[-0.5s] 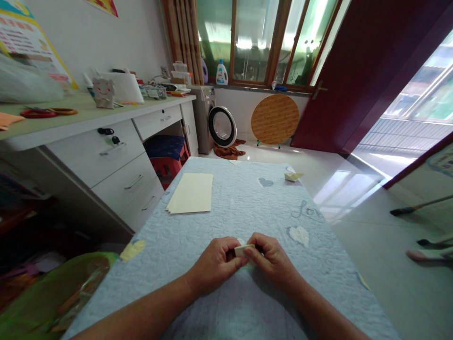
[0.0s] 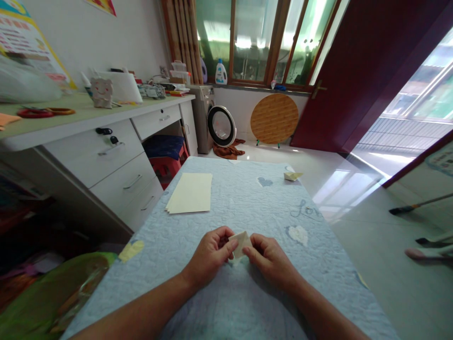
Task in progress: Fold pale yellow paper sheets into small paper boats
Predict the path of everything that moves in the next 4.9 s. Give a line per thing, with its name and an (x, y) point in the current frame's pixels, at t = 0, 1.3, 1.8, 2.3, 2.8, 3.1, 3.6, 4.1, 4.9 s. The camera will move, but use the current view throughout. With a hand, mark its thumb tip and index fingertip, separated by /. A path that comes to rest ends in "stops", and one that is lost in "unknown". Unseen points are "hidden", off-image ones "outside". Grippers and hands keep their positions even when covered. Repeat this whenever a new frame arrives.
left hand: (243, 243)/(238, 249) (235, 252)/(242, 248) (236, 254)/(239, 252) (234, 249)/(234, 256) (235, 245)/(235, 251) (233, 244)/(231, 249) (233, 243)/(232, 248) (232, 242)/(231, 248) (234, 254)/(242, 251)
right hand: (245, 248)/(251, 256) (255, 259)/(242, 250) (250, 254)/(240, 248) (246, 249)/(245, 254) (248, 246)/(249, 251) stops

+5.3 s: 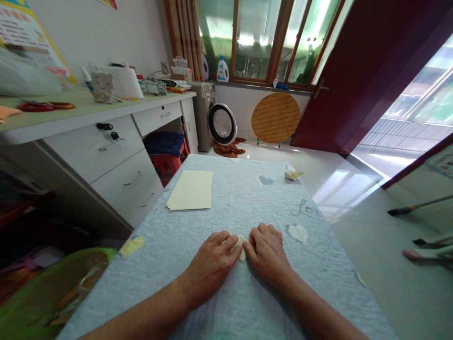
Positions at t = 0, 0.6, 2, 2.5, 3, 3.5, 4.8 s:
left hand: (236, 256)/(244, 248) (230, 256)/(232, 257) (236, 245)/(242, 246) (234, 251)/(235, 258) (235, 251)/(235, 257) (234, 244)/(231, 250) (233, 260)/(242, 251)
right hand: (246, 240)/(251, 246) (252, 242)/(250, 242) (253, 251)/(250, 251) (251, 250)/(246, 254) (248, 250)/(248, 257) (248, 246)/(249, 251) (245, 246)/(247, 247)

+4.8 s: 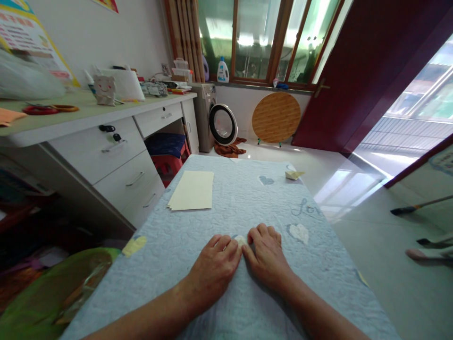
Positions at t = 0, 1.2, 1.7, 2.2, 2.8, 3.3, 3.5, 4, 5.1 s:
pale yellow folded paper boat: (240, 242) (240, 246) (239, 245) (239, 246) (240, 246) (242, 246) (242, 247) (241, 251) (244, 244)
left hand: (235, 260)/(243, 251) (232, 262)/(232, 262) (228, 262)/(231, 263) (227, 262)/(230, 266) (232, 259)/(231, 266) (235, 251)/(237, 247) (236, 251)/(238, 248) (239, 249)/(242, 251) (235, 234)/(236, 240)
right hand: (246, 246)/(248, 246) (252, 246)/(249, 243) (245, 246)/(248, 242) (252, 246)/(249, 240) (255, 247)/(248, 239) (258, 251)/(250, 244) (256, 248)/(250, 246) (249, 249)/(248, 253) (255, 242)/(251, 244)

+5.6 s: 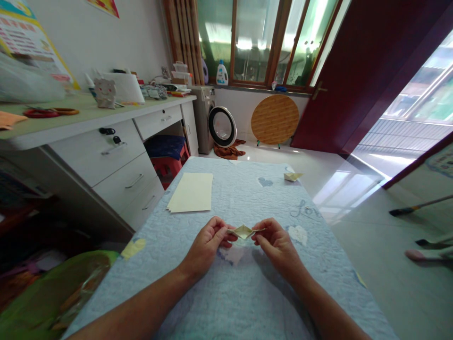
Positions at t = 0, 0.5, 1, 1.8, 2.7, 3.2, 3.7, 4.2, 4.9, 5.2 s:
pale yellow folded paper boat: (243, 232) (242, 235) (239, 238) (235, 243) (237, 245) (235, 243) (236, 240) (240, 236) (241, 250) (246, 242)
left hand: (230, 226)/(227, 232) (233, 227)/(229, 233) (240, 247)/(235, 229) (241, 243)/(242, 247) (229, 226)/(236, 234) (242, 244)/(236, 253) (233, 232)/(228, 243) (239, 239)/(237, 243) (243, 254)/(245, 239) (246, 252)/(245, 235)
right hand: (255, 236)/(256, 233) (252, 242)/(244, 242) (250, 243)/(246, 249) (242, 247)/(247, 262) (245, 246)/(254, 263) (243, 247)/(253, 263) (252, 242)/(254, 254) (252, 238)/(251, 236) (251, 243)/(249, 233) (244, 248)/(247, 234)

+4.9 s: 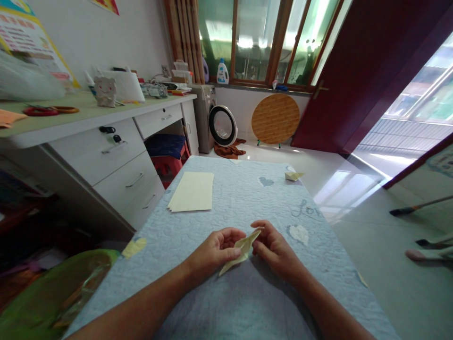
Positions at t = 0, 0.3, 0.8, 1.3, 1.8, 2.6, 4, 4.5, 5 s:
pale yellow folded paper boat: (242, 249) (248, 241) (247, 249) (247, 249) (247, 249) (243, 255) (240, 238) (291, 193) (300, 186)
left hand: (245, 253)/(247, 239) (248, 252)/(246, 235) (248, 257)/(247, 235) (251, 267)/(247, 238) (248, 266)/(251, 239) (242, 256)/(250, 234) (235, 232)/(238, 221) (238, 234)/(238, 221) (238, 239)/(238, 225)
right hand: (252, 243)/(250, 232) (246, 248)/(248, 234) (248, 246)/(246, 237) (249, 252)/(247, 242) (249, 251)/(244, 236) (248, 248)/(244, 230) (254, 242)/(248, 249) (295, 202)/(291, 201) (303, 191)/(300, 190)

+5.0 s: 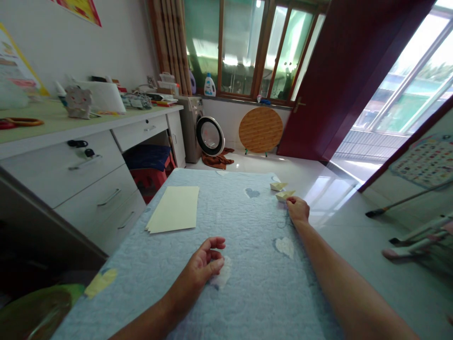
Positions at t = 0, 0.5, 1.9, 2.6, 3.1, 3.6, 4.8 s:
pale yellow paper sheet: (176, 208) (176, 208) (176, 208) (176, 208) (174, 208) (200, 208) (228, 255)
left hand: (224, 260)/(224, 243) (224, 261)/(225, 244) (201, 249)/(202, 251) (184, 236)/(184, 235) (184, 236)/(185, 235) (194, 239)/(187, 228) (216, 258)/(209, 227)
right hand: (288, 201)/(285, 201) (287, 201)/(284, 200) (210, 234)/(202, 218) (194, 228)/(189, 219) (194, 222)/(193, 228) (221, 216)/(220, 220) (249, 257)/(245, 236)

